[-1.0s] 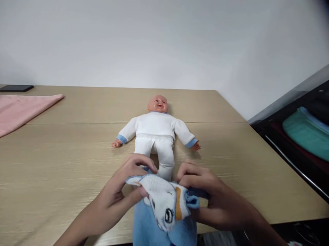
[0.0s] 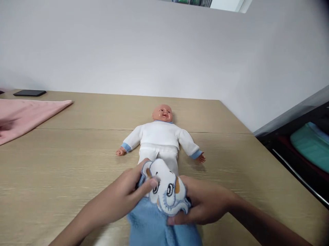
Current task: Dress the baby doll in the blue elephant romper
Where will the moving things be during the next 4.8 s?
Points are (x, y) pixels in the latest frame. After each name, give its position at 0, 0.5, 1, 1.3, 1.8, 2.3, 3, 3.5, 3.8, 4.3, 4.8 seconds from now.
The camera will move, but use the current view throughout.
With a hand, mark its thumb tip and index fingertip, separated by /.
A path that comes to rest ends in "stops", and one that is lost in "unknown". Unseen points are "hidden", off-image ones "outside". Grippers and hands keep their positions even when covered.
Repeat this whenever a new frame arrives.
blue elephant romper: (162, 210) (161, 218) (159, 220) (155, 226) (152, 216) (143, 223) (143, 208) (142, 201) (148, 193) (161, 199) (172, 202)
left hand: (157, 182)/(154, 182) (152, 225)/(161, 204) (142, 219)/(163, 207) outside/(166, 214) (147, 224)/(145, 223) (132, 232)/(137, 215) (134, 213)/(136, 188) (135, 205)/(135, 198) (137, 208)/(141, 194) (127, 187)/(131, 182) (172, 204)/(171, 181)
right hand: (171, 233)/(170, 216) outside/(171, 238) outside/(154, 218) (162, 233)/(153, 216) (163, 224)/(160, 203) (157, 227)/(153, 213) (160, 216)/(148, 196) (152, 209)/(149, 203) (153, 207)/(155, 198) (185, 206)/(177, 192) (175, 179)/(181, 177)

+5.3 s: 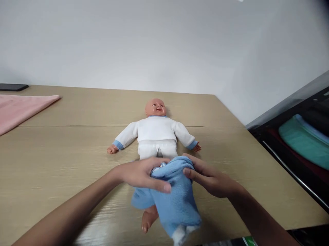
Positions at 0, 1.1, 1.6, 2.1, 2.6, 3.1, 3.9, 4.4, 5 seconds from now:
blue elephant romper: (172, 193) (170, 182) (170, 195) (172, 208) (172, 204) (175, 204) (172, 195) (172, 193) (171, 188)
left hand: (172, 197)/(174, 180) (163, 194)/(170, 178) (165, 198)/(164, 188) (165, 210)/(157, 203) (169, 206)/(172, 184) (169, 206)/(178, 184) (169, 197)/(171, 190) (169, 193)/(179, 175) (170, 191)/(167, 189)
right hand: (181, 172)/(174, 171) (175, 192)/(173, 175) (182, 201)/(179, 192) (183, 226)/(178, 210) (189, 219)/(186, 205) (186, 219)/(189, 213) (188, 198)/(175, 189) (186, 203)/(183, 187) (188, 193)/(191, 182)

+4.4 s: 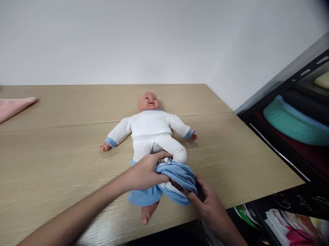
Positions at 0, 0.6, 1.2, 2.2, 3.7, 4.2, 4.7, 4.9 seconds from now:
blue elephant romper: (171, 179) (169, 175) (167, 173) (156, 159) (155, 147) (158, 153) (153, 151) (153, 150)
left hand: (168, 179)/(176, 162) (169, 177)/(165, 176) (179, 173)/(167, 158) (136, 145)/(136, 146) (133, 140)/(135, 136) (134, 139)/(135, 140) (132, 134)/(135, 128) (136, 128)/(137, 126)
right hand: (184, 187)/(181, 173) (186, 177)/(188, 167) (186, 152)/(185, 154) (169, 133)/(170, 133) (174, 136)/(166, 136) unknown

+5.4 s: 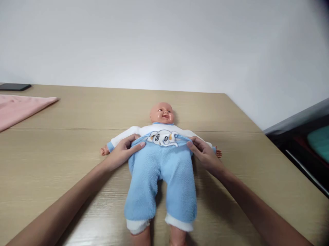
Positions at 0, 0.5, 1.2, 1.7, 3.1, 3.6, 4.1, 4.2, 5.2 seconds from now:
blue elephant romper: (161, 171) (161, 169) (162, 167) (163, 169) (155, 169) (149, 165) (152, 167) (153, 167) (165, 169)
baby doll in white outfit: (161, 148) (161, 148) (163, 145) (163, 147) hidden (139, 140) (141, 141) (138, 141) (157, 144)
left hand: (147, 142)/(143, 146) (140, 139)/(139, 144) (140, 150)/(143, 142) (138, 142)/(143, 139) (128, 134)/(129, 135) (126, 143)/(130, 142) (128, 123)/(131, 127) (128, 123)/(131, 126) unknown
right hand: (186, 143)/(186, 147) (186, 146)/(181, 143) (187, 150)/(182, 141) (189, 148)/(189, 146) unknown

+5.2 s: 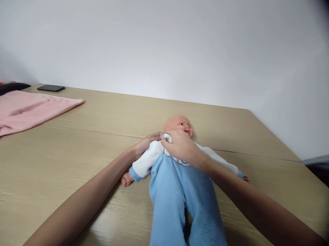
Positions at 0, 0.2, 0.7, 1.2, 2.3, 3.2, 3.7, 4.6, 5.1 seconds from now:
blue elephant romper: (182, 191) (187, 194) (189, 195) (190, 194) (187, 199) (190, 203) stops
baby doll in white outfit: (181, 164) (183, 165) (186, 165) (186, 167) (189, 169) (185, 169) (184, 169) (183, 169) (188, 171)
right hand: (164, 137)/(165, 141) (168, 139)/(170, 143) (179, 140)/(181, 142) (213, 165)/(211, 164) (227, 165)/(237, 160) (224, 161)/(221, 164) unknown

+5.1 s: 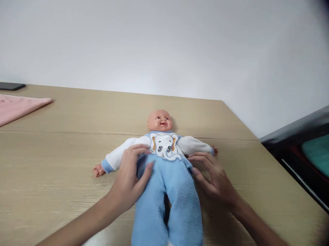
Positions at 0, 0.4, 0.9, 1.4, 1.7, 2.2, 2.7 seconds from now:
left hand: (149, 162)/(150, 154) (139, 158)/(140, 162) (142, 157)/(141, 165) (142, 157)/(140, 163) (138, 159)/(137, 158) (189, 157)/(186, 149) (193, 153)/(196, 142)
right hand: (193, 168)/(189, 160) (189, 152)/(188, 157) (187, 157)/(189, 162) (183, 155)/(185, 161) (186, 159)/(187, 162) (191, 161)/(195, 162) (227, 159)/(232, 171)

